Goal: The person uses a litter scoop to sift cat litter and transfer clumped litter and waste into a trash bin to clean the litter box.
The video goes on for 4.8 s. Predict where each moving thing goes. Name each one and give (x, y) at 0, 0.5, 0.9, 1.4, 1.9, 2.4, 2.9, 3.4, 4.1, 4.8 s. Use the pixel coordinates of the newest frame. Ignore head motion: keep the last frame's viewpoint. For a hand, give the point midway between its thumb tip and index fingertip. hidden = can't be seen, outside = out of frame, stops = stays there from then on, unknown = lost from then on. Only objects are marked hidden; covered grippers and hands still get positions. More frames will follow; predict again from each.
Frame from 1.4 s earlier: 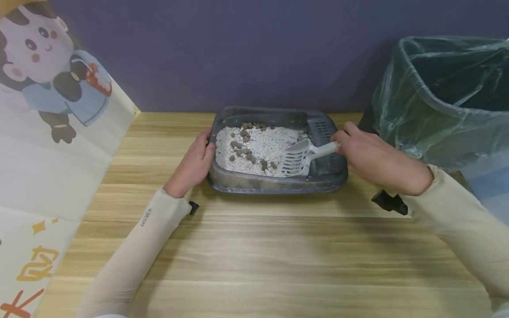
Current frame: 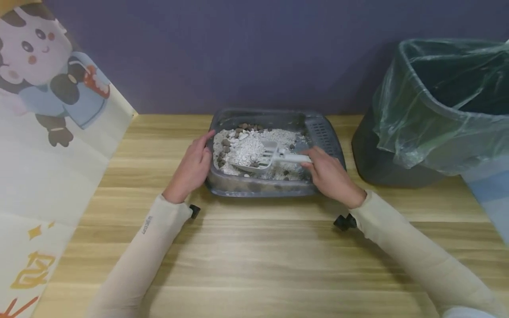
white slotted litter scoop: (270, 156) (272, 143) (274, 140) (275, 133) (276, 126) (281, 125) (277, 137) (285, 135) (278, 134) (280, 132)
right hand: (303, 160) (310, 155) (313, 154) (316, 147) (318, 141) (322, 140) (322, 141) (324, 141) (322, 143) (323, 139)

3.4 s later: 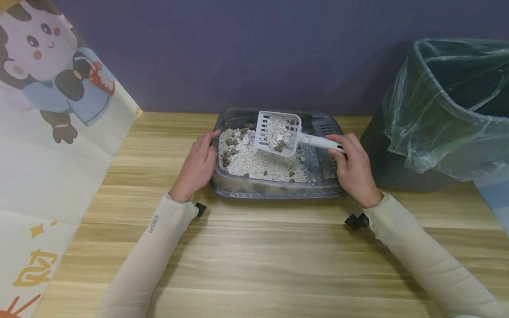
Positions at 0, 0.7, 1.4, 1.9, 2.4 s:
white slotted litter scoop: (293, 136) (285, 134) (287, 133) (290, 133) (301, 116)
right hand: (332, 142) (331, 145) (332, 140) (335, 142) (354, 128)

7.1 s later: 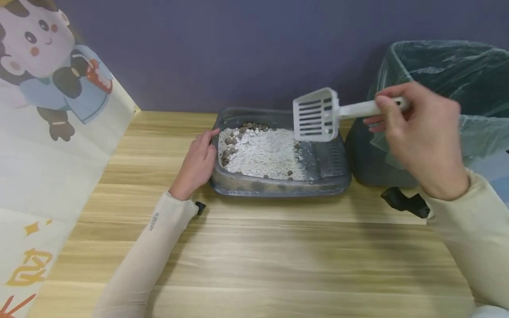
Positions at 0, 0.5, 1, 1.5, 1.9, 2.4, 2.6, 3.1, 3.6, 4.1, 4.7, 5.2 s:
white slotted litter scoop: hidden (312, 156) (265, 168) (262, 153) (269, 144) (271, 139) (271, 137) (275, 132) stops

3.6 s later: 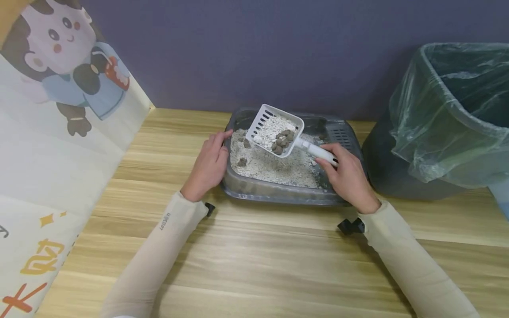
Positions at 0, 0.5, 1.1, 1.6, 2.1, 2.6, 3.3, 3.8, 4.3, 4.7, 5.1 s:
white slotted litter scoop: (289, 136) (287, 137) (288, 142) (289, 139) (290, 143) (291, 139) hidden hidden hidden hidden (297, 161)

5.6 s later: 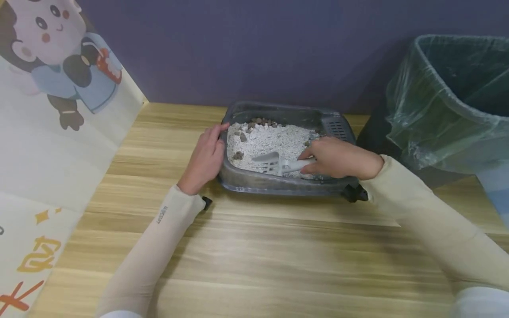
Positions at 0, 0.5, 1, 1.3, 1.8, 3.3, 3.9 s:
white slotted litter scoop: (277, 164) (265, 159) (261, 154) (258, 150) (282, 139) (293, 128) (291, 134)
right hand: (303, 169) (289, 163) (287, 156) (287, 152) (313, 152) (323, 146) (320, 147)

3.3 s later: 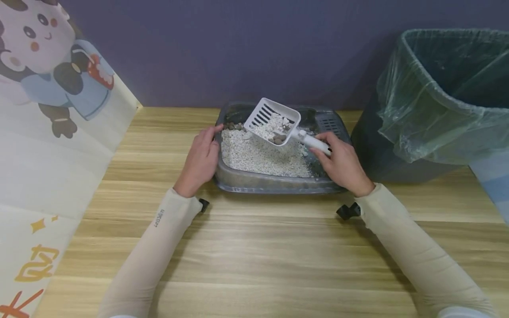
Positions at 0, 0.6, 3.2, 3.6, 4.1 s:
white slotted litter scoop: (287, 127) (285, 133) hidden (301, 121) (288, 123)

